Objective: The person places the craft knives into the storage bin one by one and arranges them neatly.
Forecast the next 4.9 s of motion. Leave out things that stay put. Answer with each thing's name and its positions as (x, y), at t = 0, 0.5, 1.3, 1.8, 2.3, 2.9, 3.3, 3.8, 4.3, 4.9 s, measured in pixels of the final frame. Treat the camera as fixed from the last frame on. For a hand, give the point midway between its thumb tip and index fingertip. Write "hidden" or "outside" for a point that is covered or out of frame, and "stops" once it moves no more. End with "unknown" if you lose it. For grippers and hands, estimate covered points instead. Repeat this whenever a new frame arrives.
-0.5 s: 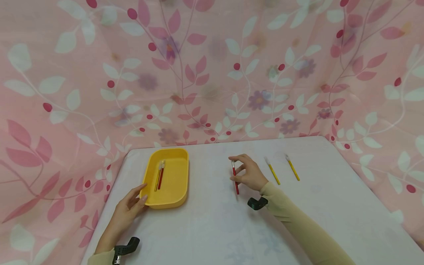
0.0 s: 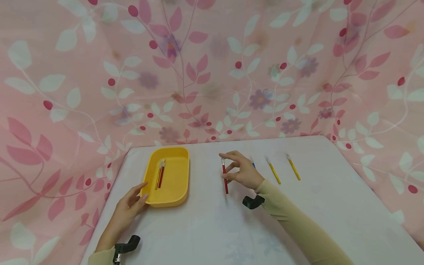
red craft knife: (225, 176) (216, 174) (201, 172) (185, 170) (174, 168) (164, 168) (160, 172) (157, 176) stops
right hand: (219, 166) (209, 164) (194, 161) (179, 160) (168, 159) (159, 159) (155, 161) (153, 165) stops

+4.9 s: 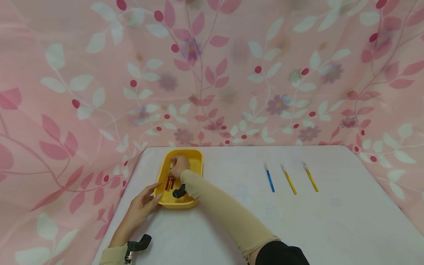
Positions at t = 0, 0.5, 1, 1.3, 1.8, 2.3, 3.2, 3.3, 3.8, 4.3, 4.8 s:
right hand: (166, 168) (169, 165) (176, 159) (186, 160) (211, 163) (235, 168) (263, 167) (265, 167) (269, 169) (267, 169) (265, 170)

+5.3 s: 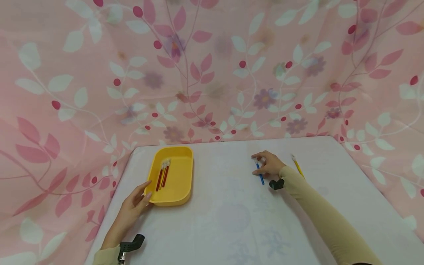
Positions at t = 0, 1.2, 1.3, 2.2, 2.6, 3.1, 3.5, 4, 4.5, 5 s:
blue craft knife: (259, 172) (255, 171) (254, 171) (244, 167) (234, 166) (223, 165) (218, 166) (213, 167) (207, 169) (200, 170)
right hand: (252, 165) (251, 163) (251, 163) (245, 157) (239, 156) (232, 154) (229, 154) (223, 157) (213, 158) (200, 159)

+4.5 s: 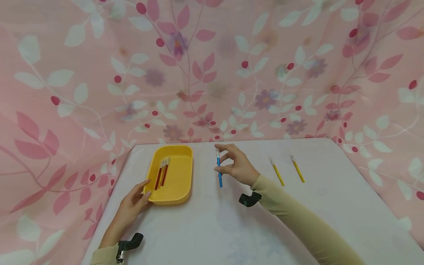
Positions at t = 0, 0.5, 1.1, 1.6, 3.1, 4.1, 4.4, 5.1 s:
blue craft knife: (219, 169) (207, 169) (191, 166) (181, 163) (165, 170) (162, 175) stops
right hand: (214, 158) (201, 158) (186, 156) (176, 153) (161, 157) (159, 161) stops

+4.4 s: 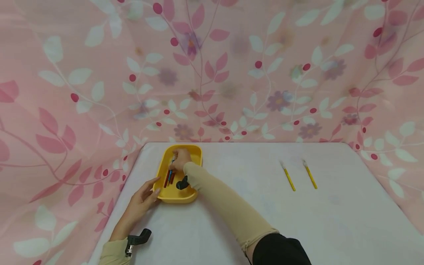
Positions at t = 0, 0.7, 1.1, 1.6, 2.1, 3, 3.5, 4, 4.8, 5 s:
right hand: (168, 160) (166, 161) (168, 157) (170, 150) (176, 148) (223, 156) (251, 156) (271, 161) (286, 169) (286, 169)

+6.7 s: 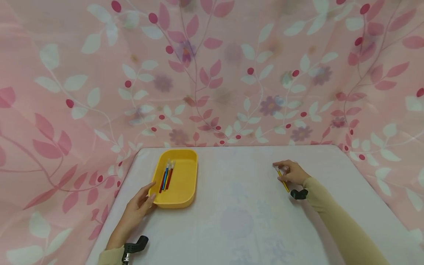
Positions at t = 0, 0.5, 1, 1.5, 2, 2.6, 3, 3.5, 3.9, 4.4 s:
yellow craft knife: (282, 179) (283, 179) (283, 179) (283, 179) (282, 179) (279, 176) (270, 169) (254, 165) (243, 163) (222, 160)
right hand: (275, 173) (276, 172) (276, 172) (275, 172) (277, 172) (274, 168) (265, 160) (250, 155) (237, 153) (217, 149)

